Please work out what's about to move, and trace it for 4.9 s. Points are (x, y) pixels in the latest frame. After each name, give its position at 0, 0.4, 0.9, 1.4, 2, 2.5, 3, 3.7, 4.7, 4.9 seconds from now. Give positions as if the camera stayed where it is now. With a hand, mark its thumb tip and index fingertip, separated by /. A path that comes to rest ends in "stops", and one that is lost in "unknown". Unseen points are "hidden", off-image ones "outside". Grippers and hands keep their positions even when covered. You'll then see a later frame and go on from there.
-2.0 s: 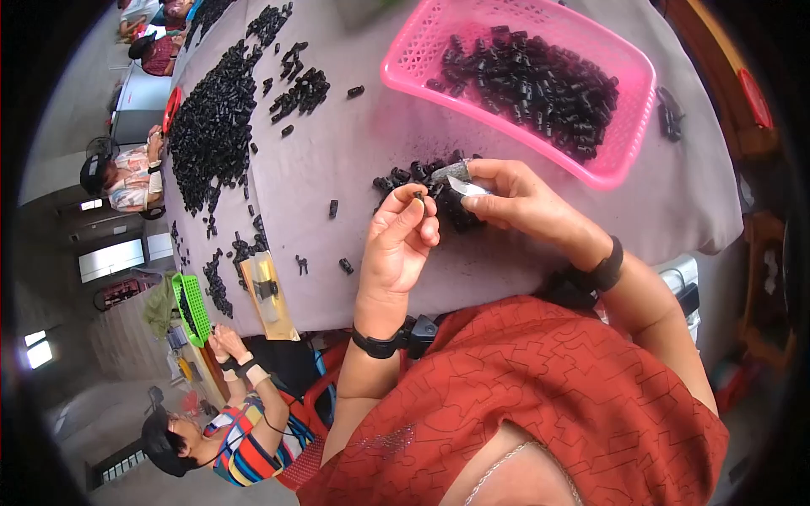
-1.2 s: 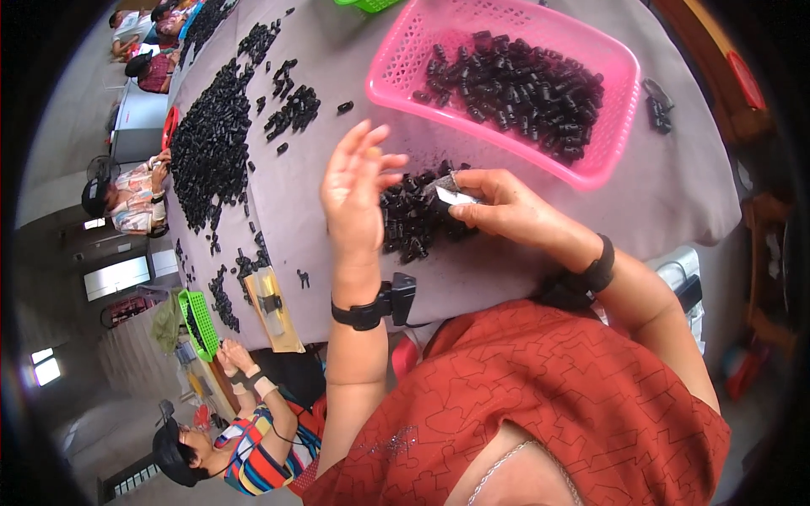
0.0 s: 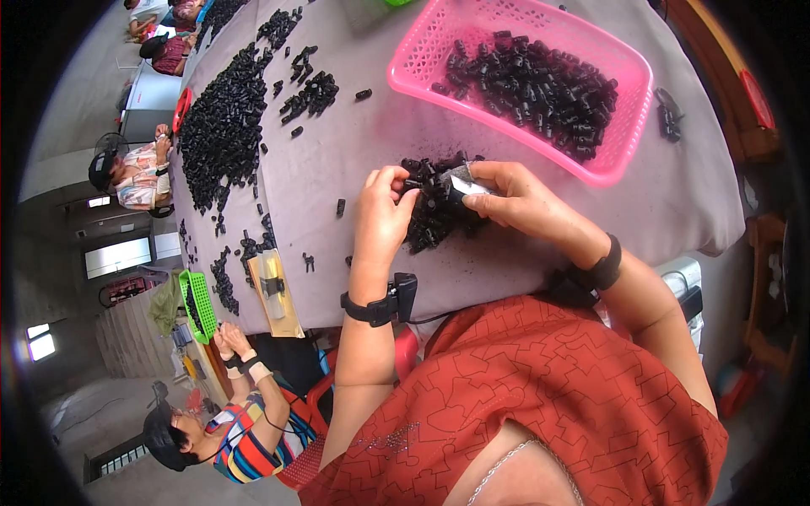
small metal trimming knife: (472, 190) (470, 191) (477, 184) (468, 206) (468, 209) (470, 204) (468, 204) (465, 214) (465, 217) (467, 210)
small black plastic part: (413, 185) (401, 186) (464, 206) (437, 199) (446, 209) (434, 206) (429, 204) (444, 206) stops
left hand: (414, 191)/(405, 177) (402, 192)/(395, 182) (465, 213)/(469, 202) (427, 201)/(440, 193) (429, 204)/(444, 202) (424, 205)/(434, 198) (417, 201)/(426, 191) (428, 201)/(434, 187) (428, 202)/(436, 180) (429, 202)/(440, 178)
right hand: (468, 203)/(458, 197) (468, 206)/(458, 199) (468, 198)/(463, 193) (463, 216)/(441, 190) (467, 222)/(443, 202) (466, 213)/(442, 196) (464, 216)/(440, 191) (463, 225)/(435, 194) (464, 230)/(432, 196) (464, 221)/(435, 199)

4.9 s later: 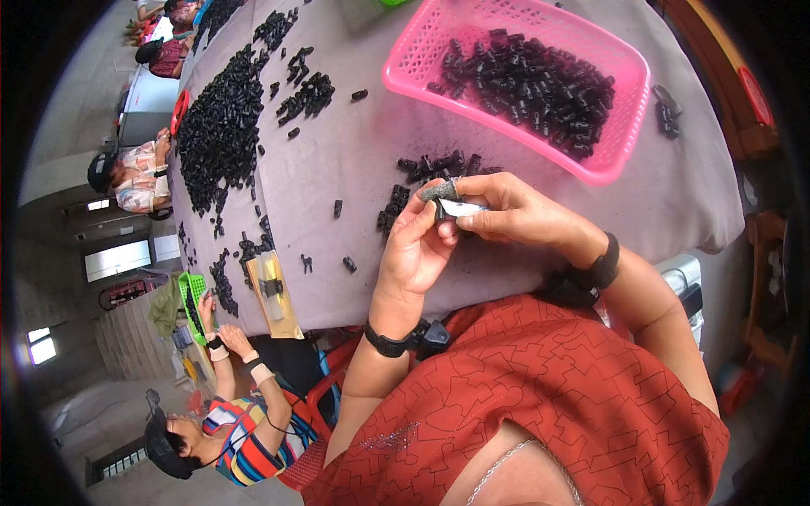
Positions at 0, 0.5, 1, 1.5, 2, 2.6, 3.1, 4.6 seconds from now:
small metal trimming knife: (463, 210) (471, 182) (472, 177) (471, 181) (472, 185) (468, 189) (463, 222) (467, 235)
small black plastic part: hidden hidden hidden (401, 211) (420, 204) (441, 203) (432, 206) (443, 227)
left hand: (425, 202)/(436, 178) (468, 119)/(465, 87) (386, 218)/(376, 202) (408, 220)/(396, 206) (417, 207)/(421, 189) (432, 204)/(438, 182) (417, 206)/(421, 177) (434, 222)/(440, 183)
right hand: (460, 221)/(431, 200) (464, 188)/(457, 188) (465, 186)/(465, 189) (464, 187)/(466, 191) (465, 193)/(464, 195) (462, 200)/(451, 189) (460, 228)/(435, 191) (466, 249)/(438, 226)

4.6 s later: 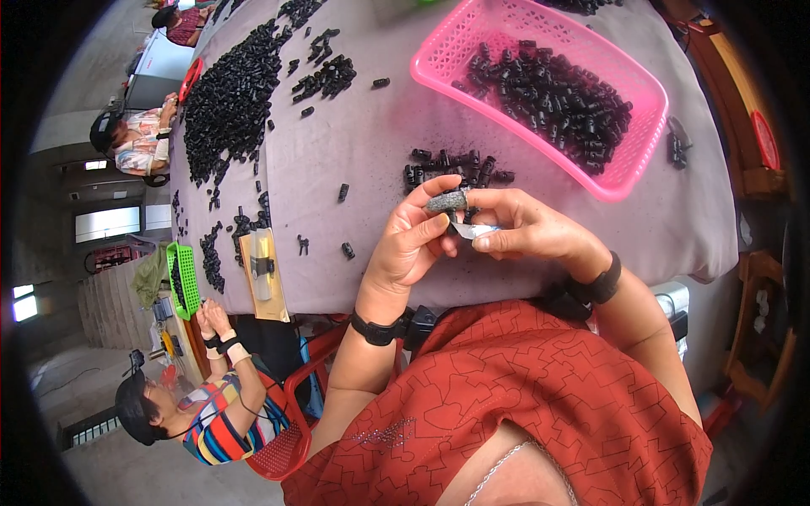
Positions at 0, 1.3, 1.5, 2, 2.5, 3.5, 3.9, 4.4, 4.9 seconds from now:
small metal trimming knife: (477, 231) (477, 204) (480, 196) (479, 197) (479, 195) (474, 216) stops
small black plastic part: (452, 221) (451, 205) (434, 197) (431, 195) (434, 193) (453, 204) stops
left hand: (445, 215)/(454, 178) (439, 203)/(450, 177) (425, 193)/(434, 176) (408, 186)/(419, 179) (413, 189)/(425, 175) (441, 195)/(449, 168) (443, 202)/(452, 173) stops
right hand: (476, 245)/(448, 219) (475, 214)/(449, 193) (476, 205)/(453, 190) (475, 209)/(458, 199) (474, 208)/(458, 198) (472, 226)/(445, 188) (472, 230)/(450, 209) stops

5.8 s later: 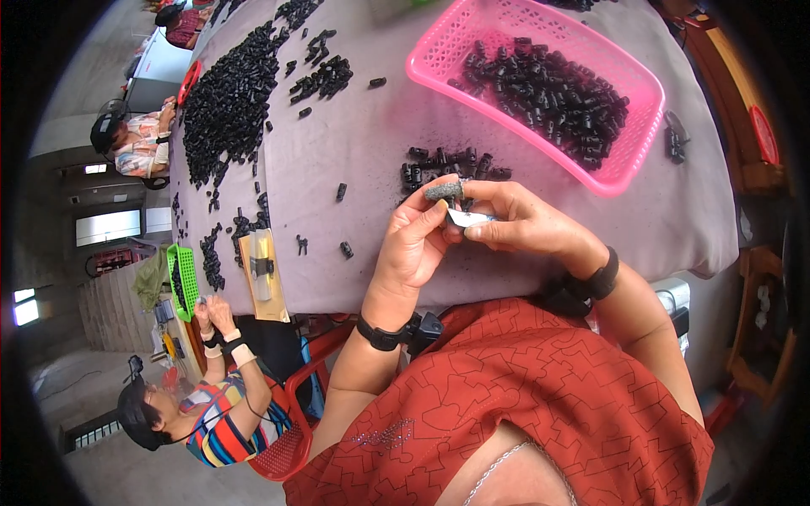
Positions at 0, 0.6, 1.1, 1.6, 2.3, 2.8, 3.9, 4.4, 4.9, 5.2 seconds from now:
small metal trimming knife: (471, 220) (470, 200) (478, 180) (486, 179) (479, 174) (481, 177) (471, 201) (481, 185) stops
small black plastic part: (451, 207) (444, 199) (442, 178) hidden hidden hidden hidden hidden hidden hidden
small black plastic part: hidden hidden hidden hidden (431, 210) (428, 209) (438, 200) (465, 204) (473, 204) (480, 213)
left hand: (440, 201)/(450, 176) (435, 193)/(444, 170) (433, 176)/(438, 153) (506, 119)/(507, 93) (432, 218)/(428, 203) (430, 218)/(427, 199) (422, 195)/(428, 182) (455, 199)/(455, 186) (464, 206)/(466, 195) (473, 213)/(479, 205)
right hand: (470, 230)/(445, 210) (468, 207)/(446, 192) (472, 188)/(456, 188) (475, 181)/(473, 190) (474, 183)/(475, 188) (474, 186)/(476, 190) (468, 212)/(448, 186) (473, 199)/(460, 179) (474, 197)/(470, 189) (474, 197)/(472, 188)

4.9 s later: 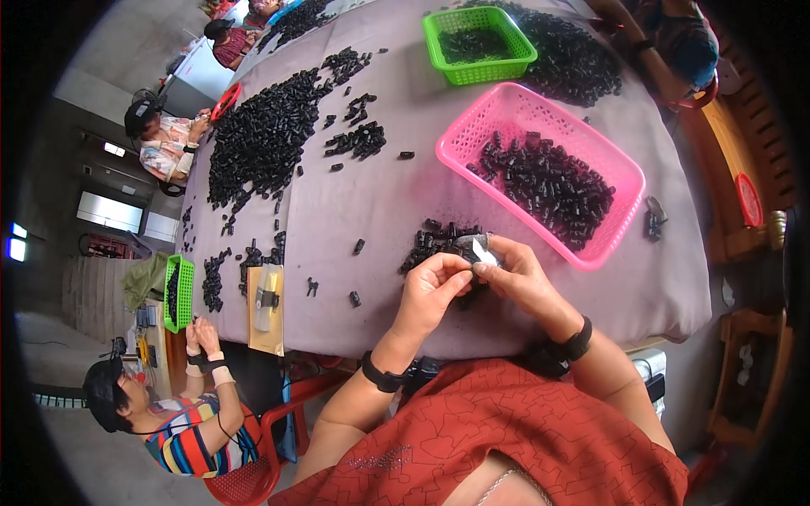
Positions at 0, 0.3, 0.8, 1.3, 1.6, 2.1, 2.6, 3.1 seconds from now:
small metal trimming knife: (485, 256) (485, 255) (472, 278) (471, 283) (471, 281) (478, 265) stops
small black plastic part: (475, 273) (479, 281) (453, 262) (454, 272) stops
left hand: (467, 274)/(470, 264) (473, 281)/(479, 274) (444, 259)/(455, 256) (444, 264)/(454, 266) (443, 265)/(454, 267) (441, 266)/(452, 262) stops
right hand: (477, 266)/(474, 260) (477, 266)/(476, 259) (471, 287)/(455, 257) (470, 294)/(452, 268) (470, 290)/(453, 272) (474, 276)/(460, 263) (475, 275)/(464, 266) (475, 274)/(466, 268)

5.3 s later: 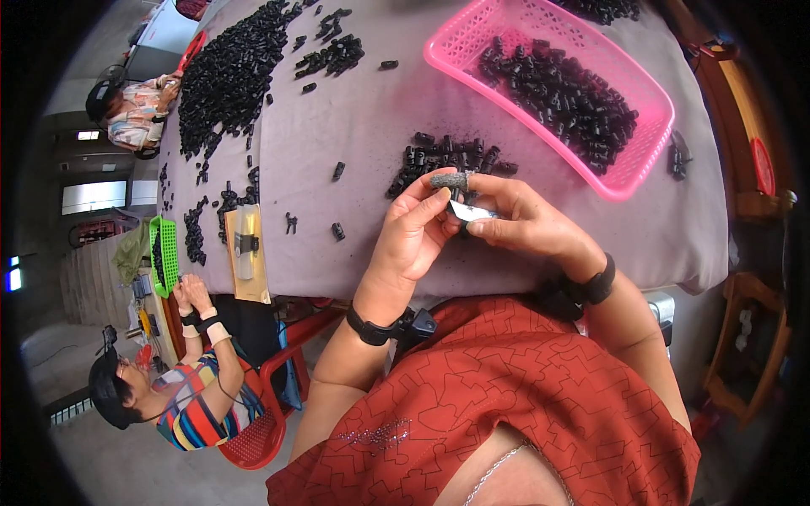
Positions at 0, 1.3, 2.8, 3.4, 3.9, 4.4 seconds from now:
small metal trimming knife: (473, 213) (495, 159) (484, 173) (482, 176) (482, 175) hidden
left hand: (444, 189)/(449, 170) (466, 118)/(469, 93) (442, 203)/(442, 190) (438, 190)/(439, 178) (435, 190)/(438, 182) (432, 191)/(436, 184)
right hand: (473, 225)/(446, 184) (487, 168)/(478, 155) (480, 186)/(472, 177) stops

